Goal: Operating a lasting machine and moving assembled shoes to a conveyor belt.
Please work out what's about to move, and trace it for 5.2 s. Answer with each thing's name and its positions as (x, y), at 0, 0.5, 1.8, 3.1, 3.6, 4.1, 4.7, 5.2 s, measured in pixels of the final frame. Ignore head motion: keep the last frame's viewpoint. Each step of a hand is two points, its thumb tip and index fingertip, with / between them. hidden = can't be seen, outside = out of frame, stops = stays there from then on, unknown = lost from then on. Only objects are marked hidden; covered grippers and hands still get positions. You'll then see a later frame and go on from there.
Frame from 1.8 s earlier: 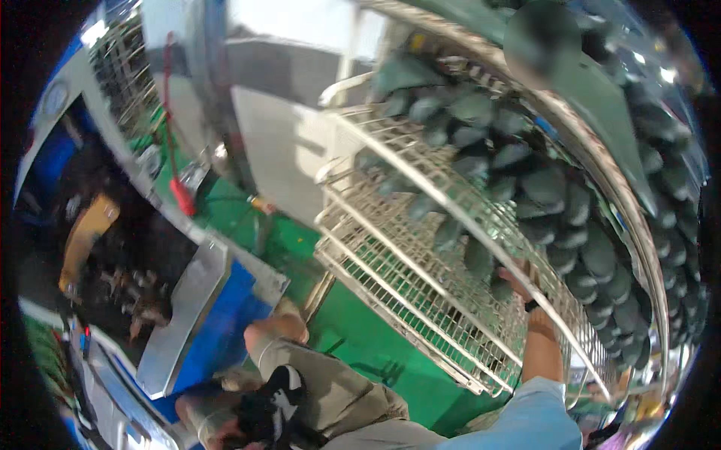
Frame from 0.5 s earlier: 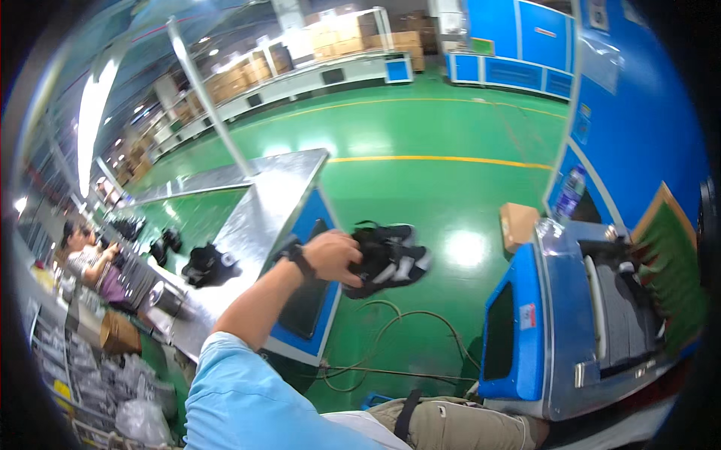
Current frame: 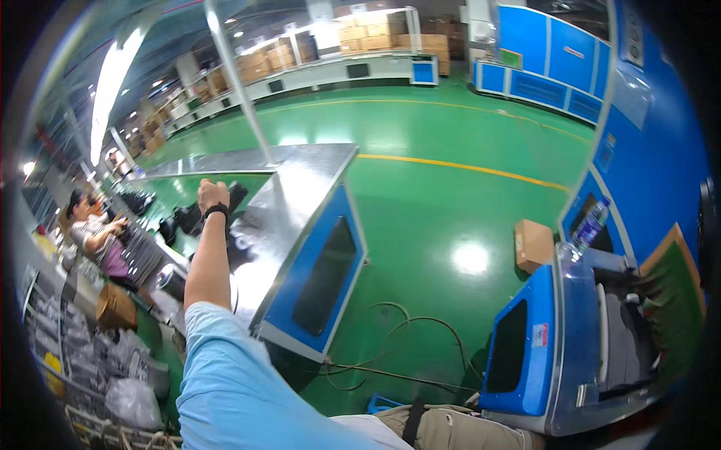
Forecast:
black sneaker with white stripes: (231, 197) hidden (246, 188) (227, 195) (223, 199) (219, 200) (191, 212) hidden
black sneaker with tape roll: (234, 247) (234, 247) (224, 242) (317, 167) stops
left hand: (226, 184)/(216, 184) (520, 254)/(513, 250) (245, 237)/(228, 237) (250, 197)/(246, 190) (251, 202)/(247, 194) (245, 199)/(239, 196) (206, 203)/(204, 203) (384, 177)/(391, 168)
right hand: outside outside outside (259, 219)/(268, 219) (236, 196)/(244, 199) (328, 280)/(331, 283) outside outside

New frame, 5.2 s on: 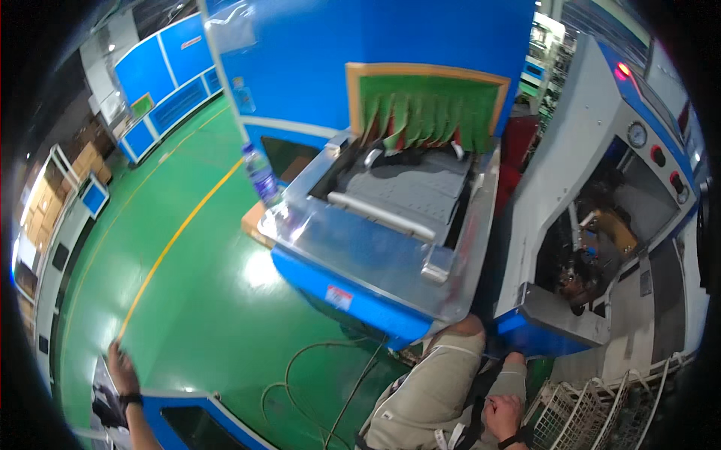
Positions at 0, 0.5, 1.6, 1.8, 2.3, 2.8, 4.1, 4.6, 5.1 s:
black sneaker with white stripes: (375, 155) (379, 165) (527, 395) (576, 387) (633, 283) (623, 273) (514, 415) (520, 412) (379, 214)
green shoe last: hidden hidden (515, 379) (565, 358) hidden hidden (627, 358) outside hidden
left hand: (129, 361)/(123, 349) (357, 170)/(333, 150) (523, 415)/(523, 384) (556, 395)/(543, 397) (587, 317)/(589, 329) (581, 307)/(583, 317) (500, 429)/(495, 418) (509, 423)/(505, 410) (362, 237)/(357, 231)
right hand: (492, 406)/(493, 398) (501, 407)/(504, 403) (527, 410)/(522, 391) (587, 388)/(573, 367) (633, 278)/(640, 241) (623, 260)/(629, 228) (600, 395)/(631, 369) unknown

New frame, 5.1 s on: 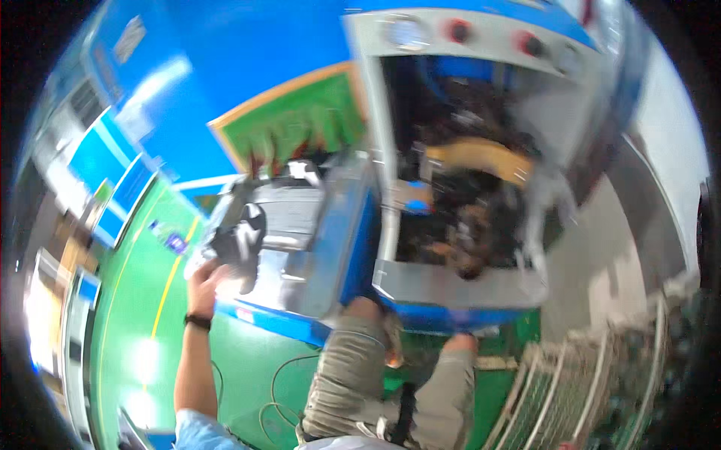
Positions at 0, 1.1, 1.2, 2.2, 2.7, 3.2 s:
black sneaker with white stripes: (239, 245) (217, 260) stops
black sneaker with white stripes: (302, 170) (289, 241) (318, 269) (506, 280) (508, 217) (506, 203)
left hand: (223, 270)/(223, 265) (297, 290)/(280, 261) (323, 339)/(303, 295) (398, 314)/(423, 328) (428, 370)/(428, 369) (424, 349)/(426, 354)
right hand: (559, 448)/(567, 440) (394, 367)/(410, 318) (382, 368)/(412, 310) (520, 286)/(537, 220) (476, 200)/(481, 155) (480, 184)/(486, 127)

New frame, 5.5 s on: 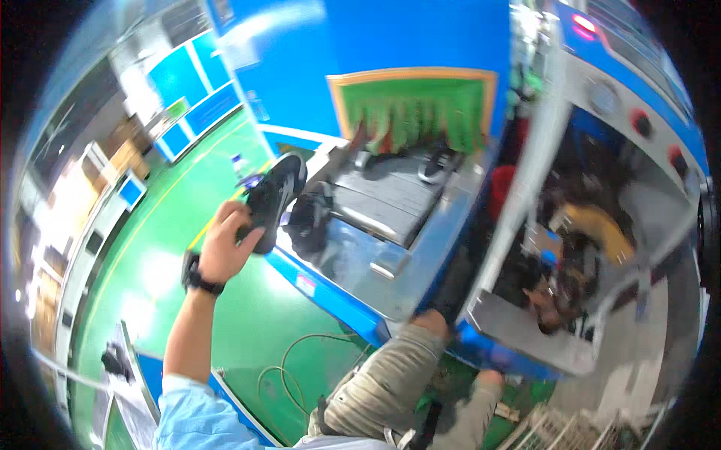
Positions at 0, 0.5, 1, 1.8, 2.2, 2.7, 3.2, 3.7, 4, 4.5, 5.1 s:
black sneaker with white stripes: (311, 219) (309, 215) (215, 367) outside hidden hidden hidden hidden hidden hidden hidden
black sneaker with white stripes: (272, 202) (279, 216) (190, 361) outside hidden hidden hidden hidden hidden hidden hidden
black sneaker with white stripes: (437, 162) (437, 162) (437, 162) (437, 162) (437, 162) (420, 161) (449, 359) (544, 410) (619, 315) (618, 281) (529, 399)
green shoe last: hidden hidden hidden hidden hidden hidden (427, 338) (550, 361) (597, 275) (564, 325) (526, 368)
left hand: (259, 235)/(246, 228) (306, 254)/(306, 223) (218, 395)/(207, 384) (131, 387)/(132, 386) (354, 206)/(354, 201) (424, 174)/(413, 167) (435, 391)/(443, 364) (475, 384)/(474, 395) (468, 401)/(459, 409) (462, 382)/(462, 391) (495, 405)/(486, 395)
right hand: outside (519, 426)/(526, 417) (484, 394)/(490, 386) (467, 416)/(475, 408) (479, 423)/(484, 416) (467, 419)/(474, 414) (437, 393)/(486, 349) (577, 407)/(578, 361) (623, 308)/(648, 254) (606, 255)/(617, 205) (529, 409)/(540, 374)

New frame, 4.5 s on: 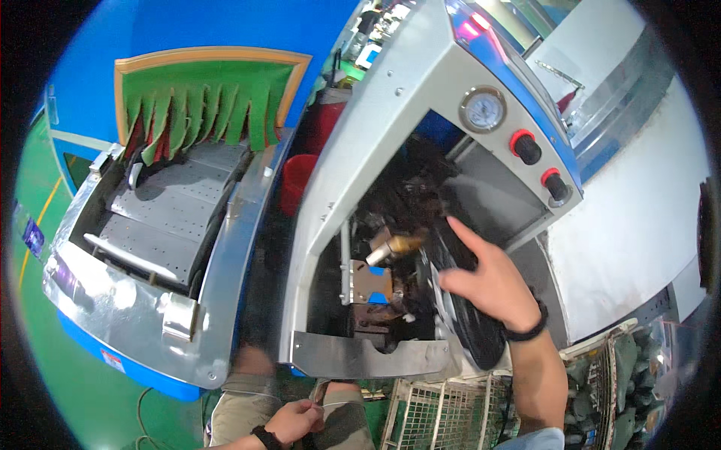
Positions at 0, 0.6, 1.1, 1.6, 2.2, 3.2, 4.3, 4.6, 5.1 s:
black sneaker with white stripes: (462, 295) (401, 414) (454, 367) (449, 295) (462, 301) outside (91, 234) (66, 278) (74, 270)
green shoe last: (414, 357) (383, 391) (421, 351) hidden hidden (479, 418) hidden hidden hidden
left hand: (318, 409)/(323, 416) (375, 437)/(358, 431) (358, 422)/(352, 413) (301, 394)/(309, 399) (313, 398)/(319, 403) outside (87, 284)/(82, 280) (92, 249)/(82, 233) (146, 188)/(134, 194)
right hand: (449, 279)/(457, 221) (405, 418)/(396, 382) (458, 383)/(485, 324) (436, 288)/(444, 233) (438, 303)/(478, 247) (443, 447)/(471, 412) outside (391, 441)/(390, 435) (363, 435)/(360, 432)

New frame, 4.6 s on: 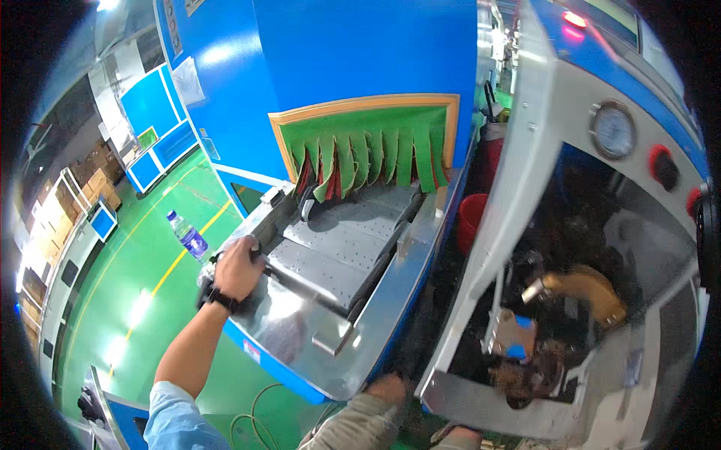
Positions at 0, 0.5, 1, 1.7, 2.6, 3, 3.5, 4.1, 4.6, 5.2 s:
black sneaker with white stripes: (308, 207) (315, 204) outside outside (597, 357) (586, 372) outside outside outside (320, 406)
green shoe last: hidden hidden (468, 424) (526, 443) (572, 352) (583, 315) (579, 381) hidden hidden hidden
left hand: (261, 260)/(253, 246) (322, 218)/(309, 221) outside outside (516, 400)/(520, 414) (501, 448)/outside outside outside outside (271, 389)/(284, 377)
right hand: outside outside outside outside/(589, 431) (593, 345)/(621, 283) (574, 396)/(630, 362) outside/(557, 430) unknown

